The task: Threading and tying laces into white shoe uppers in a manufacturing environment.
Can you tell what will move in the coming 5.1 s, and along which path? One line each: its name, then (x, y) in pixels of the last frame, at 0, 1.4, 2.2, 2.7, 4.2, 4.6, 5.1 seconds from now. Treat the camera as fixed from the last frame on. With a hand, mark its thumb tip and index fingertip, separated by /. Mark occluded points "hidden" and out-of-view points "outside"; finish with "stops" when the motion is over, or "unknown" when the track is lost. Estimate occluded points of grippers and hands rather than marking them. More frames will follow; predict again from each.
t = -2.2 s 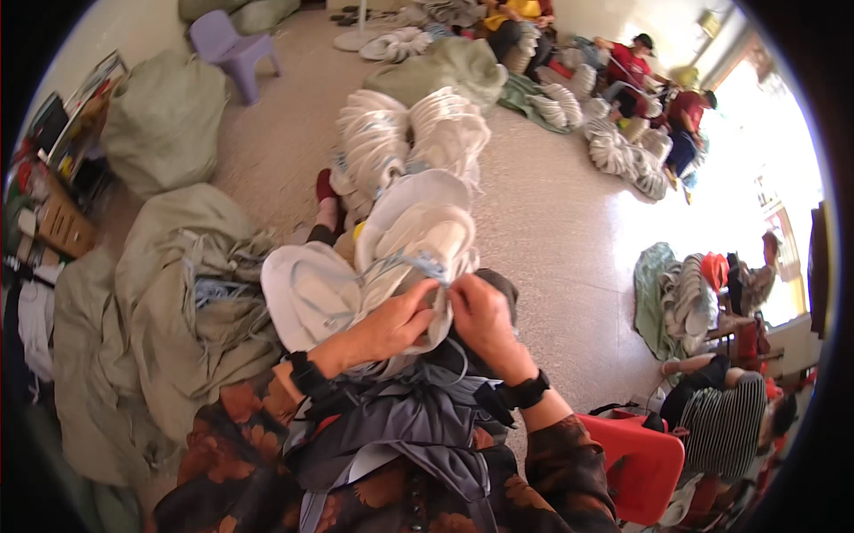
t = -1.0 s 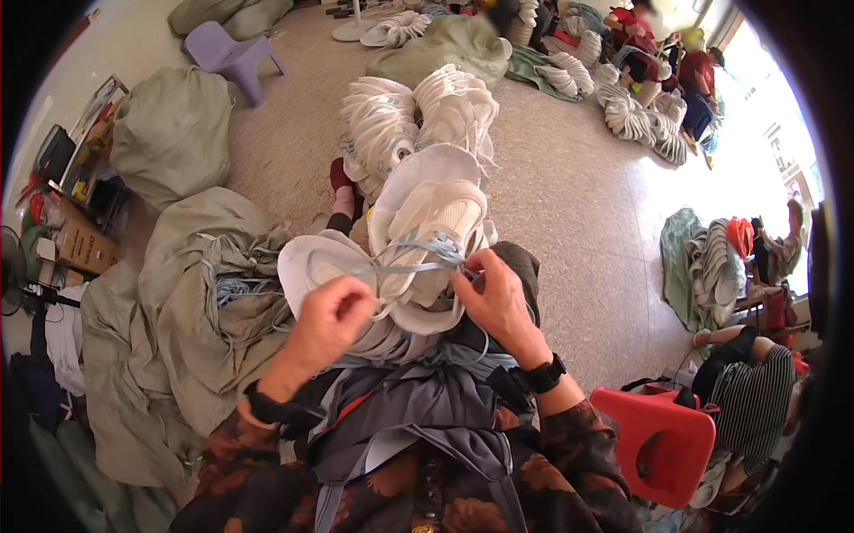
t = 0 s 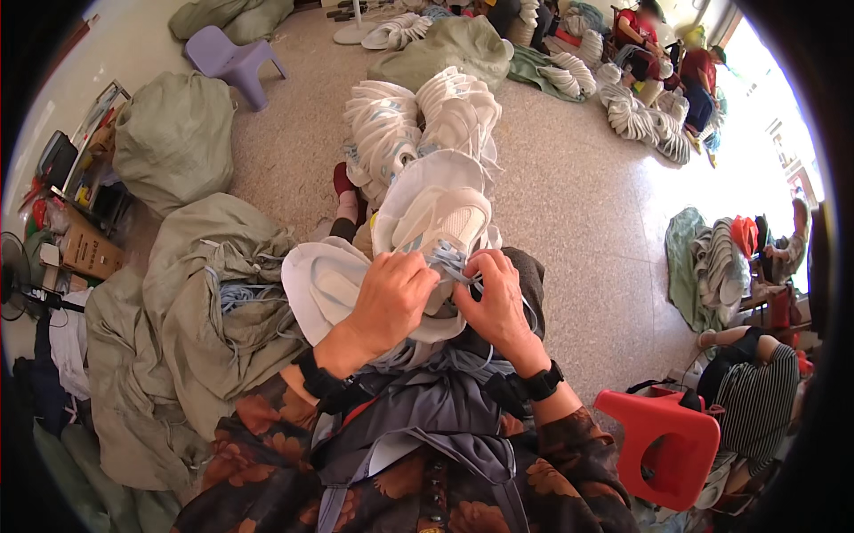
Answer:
left hand: (428, 283)/(430, 278) (425, 293)/(425, 287) (436, 286)/(438, 271) (444, 269)/(457, 255) (399, 284)/(404, 277) (395, 281)/(400, 272) (358, 280)/(352, 268)
right hand: (462, 287)/(471, 272) (464, 295)/(478, 288) (463, 292)/(473, 272) (461, 298)/(472, 273) (474, 265)/(470, 265) (512, 238)/(496, 241) (453, 304)/(470, 278)

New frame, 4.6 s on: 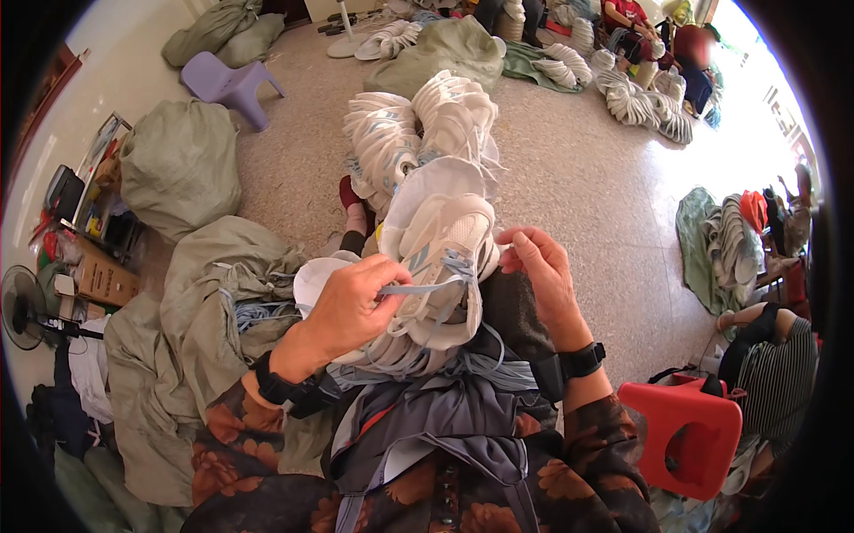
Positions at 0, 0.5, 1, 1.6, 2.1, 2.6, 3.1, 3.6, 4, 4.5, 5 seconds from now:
light blue shoelace: (456, 269) (454, 267) (461, 273) (453, 263) (464, 282) (453, 267) (422, 263) (458, 264) (469, 269) stops
left hand: (400, 291)/(404, 282) (365, 293)/(357, 282) (453, 288)/(457, 274) (458, 295)/(458, 287) (451, 288)/(449, 283) (421, 287)/(431, 276) (381, 289)/(399, 266) (387, 307)/(404, 281) (381, 303)/(394, 288) (382, 297)/(392, 286) (376, 310)/(380, 303)
right hand: (514, 240)/(499, 244) (462, 309)/(476, 283) (468, 320)/(476, 285) (466, 318)/(471, 284) (463, 320)/(468, 288) (460, 318)/(469, 289) (442, 288)/(445, 262) (508, 239)/(489, 238) (586, 230)/(564, 224) (613, 261)/(596, 250) (581, 279)/(571, 273)

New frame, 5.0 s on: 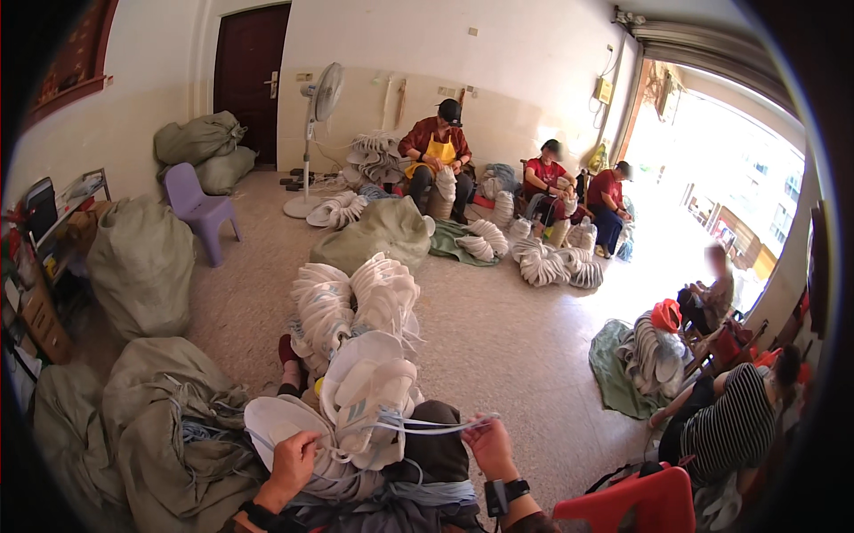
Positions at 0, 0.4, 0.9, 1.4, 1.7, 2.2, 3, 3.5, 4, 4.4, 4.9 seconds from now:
light blue shoelace: (394, 421) (392, 423) (389, 421) (387, 418) (385, 422) (396, 418) (392, 419) (392, 419) (382, 407) (384, 413) (396, 413)
left hand: (315, 444)/(317, 439) (315, 447)/(315, 446) (342, 466)/(343, 465) (347, 479)/(347, 476) (344, 481)/(346, 479) (354, 424)/(352, 423) (368, 412)/(366, 407) (376, 429)/(369, 413) (367, 422)/(368, 406) (365, 419)/(366, 409) (372, 425)/(376, 416)
right hand: (488, 419)/(478, 416) (443, 437)/(451, 427) (430, 443)/(456, 416) (431, 444)/(457, 419) (431, 445)/(457, 422) (440, 441)/(454, 420) (439, 443)/(455, 421) (475, 426)/(483, 409) (379, 431)/(375, 416) (385, 430)/(385, 441) (549, 495)/(547, 500)

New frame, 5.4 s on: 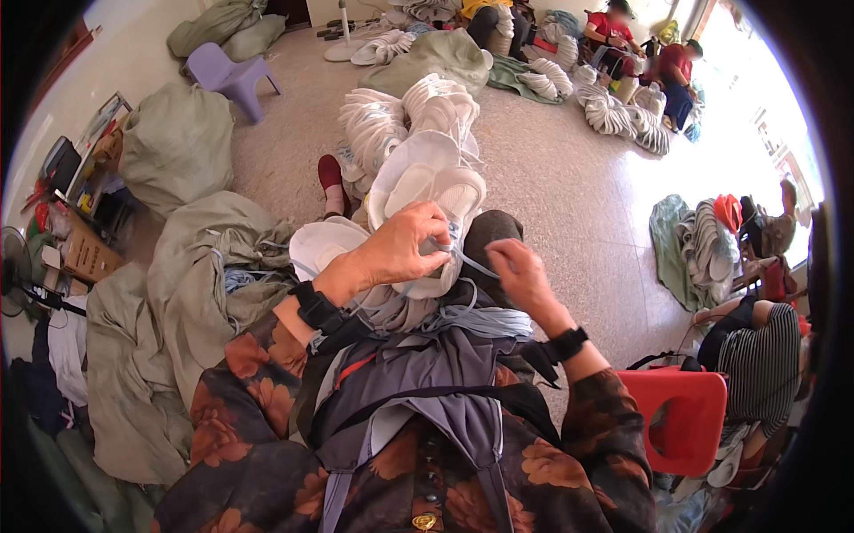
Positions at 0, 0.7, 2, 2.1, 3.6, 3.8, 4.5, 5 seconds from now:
light blue shoelace: (454, 240) (445, 227) (447, 227) (447, 227) (438, 228) stops
left hand: (442, 256)/(443, 245) (441, 237)/(427, 230) (441, 213)/(445, 209) (436, 204)/(440, 200) (346, 245)/(345, 231) (449, 284)/(447, 263) (449, 273)/(451, 252) (450, 275)/(452, 252)
right hand: (496, 256)/(495, 253) (460, 261)/(470, 270) (484, 319)/(490, 321) (490, 317)/(495, 321) (557, 266)/(553, 265) (467, 272)/(470, 280) (469, 257)/(467, 260) (462, 264)/(463, 259)

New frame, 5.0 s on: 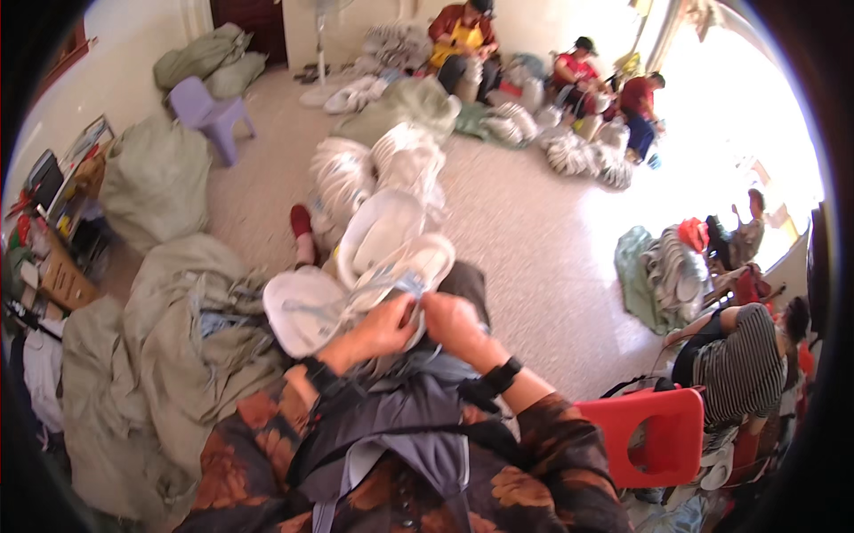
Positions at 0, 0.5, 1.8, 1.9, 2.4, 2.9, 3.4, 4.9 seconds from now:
light blue shoelace: (407, 284) (411, 282) (409, 278) (412, 277) (420, 276) (412, 277) (408, 276) (426, 278)
left hand: (417, 322)/(418, 301) (405, 314)/(420, 303) (390, 310)/(387, 297) (400, 307)/(397, 296) (409, 289)/(408, 284) (289, 340)/(289, 330) (378, 317)/(375, 290) (375, 269)/(383, 264)
right hand: (429, 311)/(429, 307) (415, 310)/(431, 316) (428, 294)/(433, 286) (428, 294)/(433, 287) (413, 307)/(432, 302) (426, 309)/(434, 299) (419, 311)/(427, 293) (539, 289)/(532, 294)

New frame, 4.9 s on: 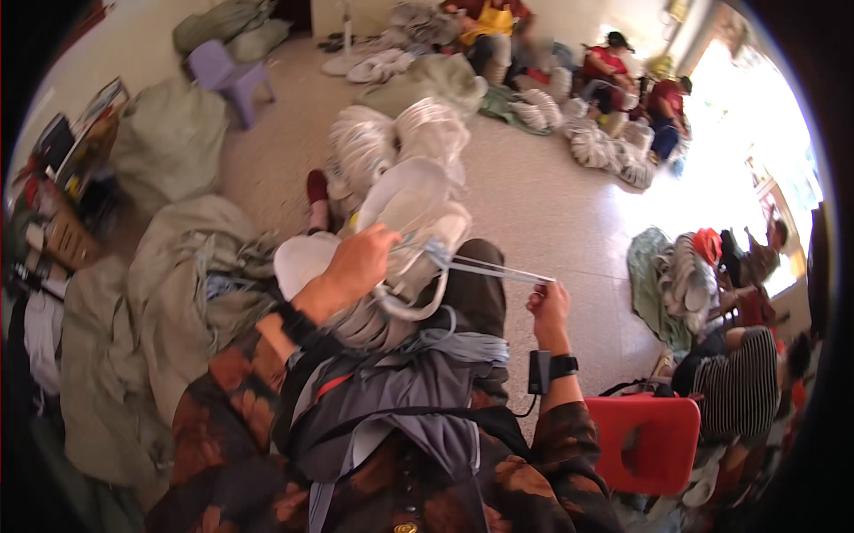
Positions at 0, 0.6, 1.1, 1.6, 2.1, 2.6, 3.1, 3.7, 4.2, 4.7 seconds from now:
left hand: (388, 242)/(396, 237) (419, 243)/(419, 241) (414, 240)/(414, 239) (412, 258)/(412, 248) (402, 253)/(404, 248) (406, 255)/(404, 246) (408, 253)/(416, 241) (409, 276)/(414, 258) (405, 314)/(409, 284) (421, 293)/(408, 287)
right hand: (551, 278)/(544, 282) (530, 291)/(534, 280) (450, 282)/(443, 279) (424, 266)/(413, 259) (451, 282)/(453, 297) (560, 375)/(562, 382) (442, 291)/(446, 290) (471, 284)/(469, 288) (481, 284)/(476, 283) (443, 283)/(441, 284)

